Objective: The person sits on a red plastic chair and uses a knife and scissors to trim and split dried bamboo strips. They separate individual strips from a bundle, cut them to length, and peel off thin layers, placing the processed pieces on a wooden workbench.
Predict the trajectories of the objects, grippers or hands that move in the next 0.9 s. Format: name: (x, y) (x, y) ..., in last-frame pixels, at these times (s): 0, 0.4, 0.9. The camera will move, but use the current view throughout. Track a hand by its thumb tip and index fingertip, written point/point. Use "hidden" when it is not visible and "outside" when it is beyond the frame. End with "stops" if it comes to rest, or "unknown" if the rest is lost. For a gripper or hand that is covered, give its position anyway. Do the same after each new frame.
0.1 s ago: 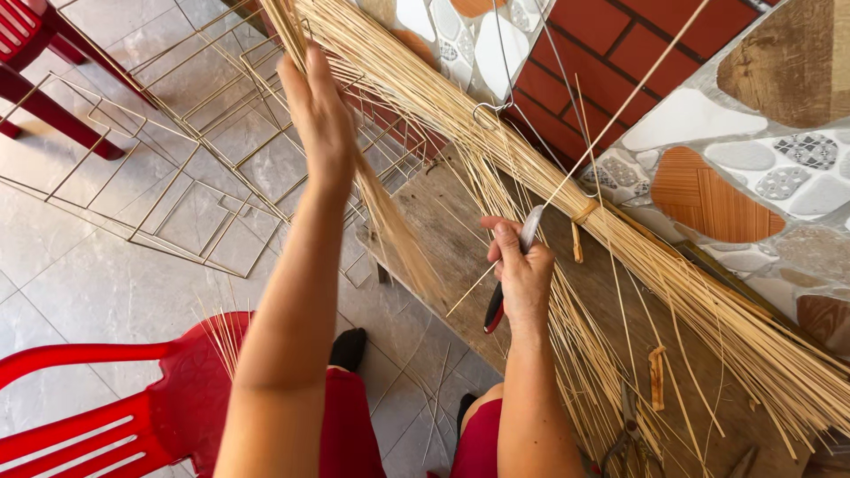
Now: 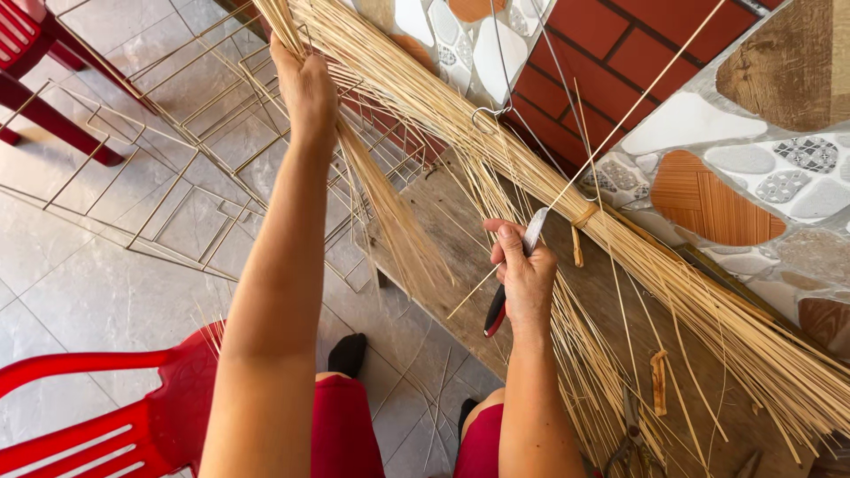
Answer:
knife with red and black handle: (517, 268) (504, 256) (525, 255)
single long bamboo strip: (579, 173) (570, 157) (542, 221)
small loose bundle of bamboo strips: (345, 141) (357, 137) (368, 160)
left hand: (310, 49)/(282, 18) (368, 104)/(323, 69) (120, 378)/(90, 357)
right hand: (503, 227)/(486, 226) (494, 215)/(481, 216) (516, 214)/(506, 218)

